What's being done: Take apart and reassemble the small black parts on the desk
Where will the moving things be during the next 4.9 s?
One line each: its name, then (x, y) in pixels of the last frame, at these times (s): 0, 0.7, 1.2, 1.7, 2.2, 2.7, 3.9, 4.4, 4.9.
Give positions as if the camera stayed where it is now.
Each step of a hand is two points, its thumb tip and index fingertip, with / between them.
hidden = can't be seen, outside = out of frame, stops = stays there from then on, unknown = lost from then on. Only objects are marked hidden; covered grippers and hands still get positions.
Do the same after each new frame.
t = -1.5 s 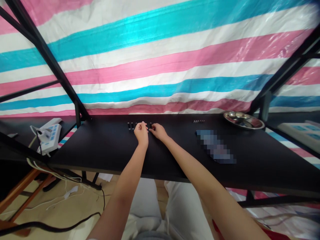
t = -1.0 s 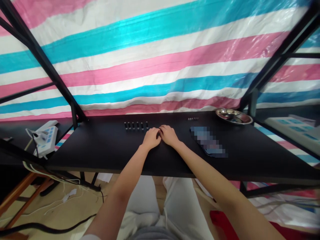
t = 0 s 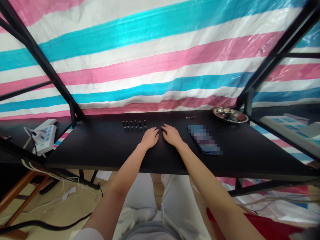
small black cylindrical part: (145, 124) (145, 124) (147, 124) (149, 124) (157, 128) (158, 128) hidden (153, 127) (155, 128)
left hand: (158, 135)/(159, 130) (151, 130)/(150, 122) (148, 126)/(143, 118) (151, 125)/(151, 124) (161, 129)/(158, 128) (162, 130)/(159, 128) (155, 124)/(155, 135) (151, 122)/(151, 131) (150, 122)/(148, 131)
right hand: (164, 132)/(161, 127) (174, 131)/(173, 123) (166, 133)/(161, 130) (165, 133)/(161, 130) (166, 126)/(164, 123) (168, 125)/(167, 122) (166, 126)/(166, 122) (160, 131)/(159, 128) (162, 133)/(161, 133)

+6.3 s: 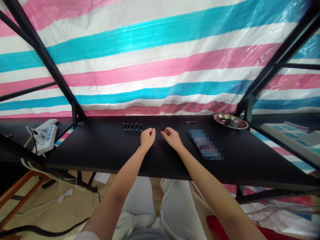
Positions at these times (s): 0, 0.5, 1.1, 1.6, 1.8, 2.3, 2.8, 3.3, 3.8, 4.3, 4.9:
small black cylindrical part: (163, 130) (167, 119) (163, 118) stops
small black cylindrical part: (141, 127) (141, 127) (141, 127) (141, 127) (141, 127) (144, 128) (148, 128) (152, 129) (155, 128) stops
left hand: (154, 129)/(151, 136) (156, 130)/(153, 137) (158, 131)/(155, 138) (158, 131)/(154, 138) (157, 131)/(155, 138) (146, 130)/(141, 123) (144, 129)/(140, 122) (152, 129)/(151, 129) (157, 129)/(154, 129) (156, 128)/(153, 129) (154, 127)/(153, 135)
right hand: (161, 132)/(164, 134) (165, 122)/(166, 123) (162, 121)/(163, 122) (165, 123)/(164, 122) (165, 123)/(164, 122) (166, 125)/(167, 122) (163, 129)/(160, 127) (161, 130)/(158, 128) (161, 126)/(159, 127) stops

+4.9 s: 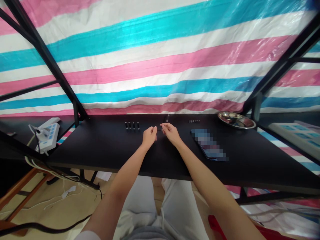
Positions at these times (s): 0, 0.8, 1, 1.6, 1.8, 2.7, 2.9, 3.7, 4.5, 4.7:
small black cylindrical part: (158, 129) hidden hidden (158, 130) (158, 131) (167, 122) stops
small silver bolt: (160, 129) (155, 129) (155, 130) hidden hidden hidden hidden (167, 121) (169, 118) (169, 118)
left hand: (156, 127)/(154, 135) (148, 123)/(149, 132) (149, 123)/(148, 132) (157, 127)/(152, 134) (157, 127)/(154, 135) (160, 132)/(158, 139) (160, 132)/(158, 139) (162, 132)/(160, 139) (144, 127)/(137, 119) (142, 128)/(136, 120)
right hand: (162, 125)/(161, 126) (157, 132)/(156, 130) (158, 133)/(157, 132) (155, 133)/(156, 134) (156, 134)/(157, 135) (166, 125)/(167, 127) (165, 123)/(166, 125) (168, 124)/(167, 122) (167, 125)/(169, 125) (168, 127)/(169, 128)

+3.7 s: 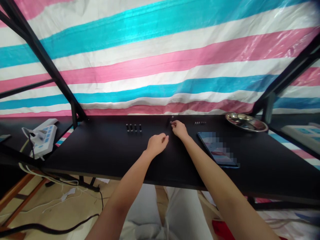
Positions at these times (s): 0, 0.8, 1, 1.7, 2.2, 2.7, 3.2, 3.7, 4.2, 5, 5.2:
small black cylindrical part: (140, 128) hidden hidden (162, 132) (161, 132) (160, 132) (157, 132) (157, 133) (156, 129) (161, 135) (162, 135)
small silver bolt: hidden hidden hidden hidden hidden hidden (163, 133) (160, 133) (162, 133) (179, 129) (177, 129)
left hand: (168, 137)/(165, 143) (147, 130)/(139, 121) (145, 131)/(138, 122) (162, 132)/(162, 131) (160, 131)/(161, 131) (158, 129)/(159, 132) (156, 127)/(156, 134) (155, 126)/(155, 131) (160, 130)/(158, 130) (166, 135)/(163, 133) (166, 135)/(164, 134)
right hand: (172, 126)/(171, 124) (172, 128)/(173, 127) (173, 129)/(174, 131) (168, 130)/(163, 131) (166, 131)/(162, 130) (165, 131)/(161, 130) (166, 130)/(162, 129) (163, 135)/(160, 134) (165, 136)/(163, 134) (179, 130)/(178, 127) (177, 130)/(177, 130)

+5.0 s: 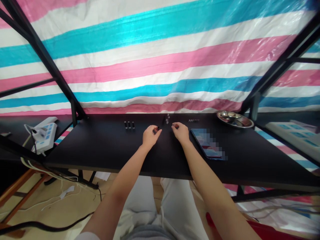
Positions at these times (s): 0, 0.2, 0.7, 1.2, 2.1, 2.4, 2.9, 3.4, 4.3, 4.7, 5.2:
small black cylindrical part: (156, 130) (157, 130) (157, 130) (160, 130) (164, 122) (165, 122) (165, 122) (165, 122) hidden hidden hidden
small black cylindrical part: (134, 125) (134, 125) (134, 125) (134, 125) (134, 125) (134, 125) (134, 125) (132, 124) (156, 127) (155, 128) (148, 124)
small silver bolt: (173, 126) (172, 126) (168, 123) (168, 122) (169, 120) (169, 120) (169, 120) (169, 120) hidden hidden hidden
left hand: (160, 130)/(158, 129) (161, 131)/(159, 130) (161, 131)/(159, 130) (164, 131)/(162, 131) (166, 125)/(164, 125) (164, 126)/(160, 125) (147, 128)/(143, 120) (138, 126)/(132, 120) (158, 127)/(157, 127) (155, 124)/(153, 129) (152, 123)/(149, 125)
right hand: (173, 127)/(172, 124) (172, 127)/(172, 126) (167, 124)/(168, 125) (167, 125)/(168, 125) (166, 129)/(169, 130) (167, 129)/(169, 131) (162, 132)/(164, 134) (161, 132)/(164, 134) (160, 125)/(157, 125) (160, 125)/(158, 126) (157, 132)/(156, 131)

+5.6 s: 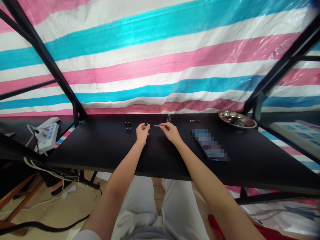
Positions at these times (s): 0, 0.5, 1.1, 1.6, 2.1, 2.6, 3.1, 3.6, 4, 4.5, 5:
small black cylindrical part: (146, 125) (152, 127) (152, 127) (153, 127) (152, 127) (160, 128) (165, 125) stops
small black cylindrical part: (130, 125) (130, 125) (130, 125) (130, 125) (130, 125) (130, 125) (130, 125) (130, 125) (130, 125) (130, 124) (139, 125)
small silver bolt: (157, 125) (158, 129) (169, 125) stops
left hand: (150, 124)/(148, 125) (157, 127)/(154, 127) (157, 128)/(154, 128) (157, 127)/(154, 127) (157, 128)/(154, 128) (161, 130)/(160, 129) (166, 127)/(165, 127) (166, 131)/(163, 129) (135, 124)/(138, 120) (130, 126)/(132, 122) (139, 126)/(139, 125)
right hand: (161, 126)/(159, 126) (158, 132)/(158, 130) (169, 127)/(170, 128) (168, 127)/(169, 128) (168, 127)/(169, 128) (169, 130)/(171, 132) (169, 130)/(171, 133) (169, 131)/(171, 133) (166, 131)/(167, 134) (164, 131)/(166, 135) (163, 130)/(164, 133)

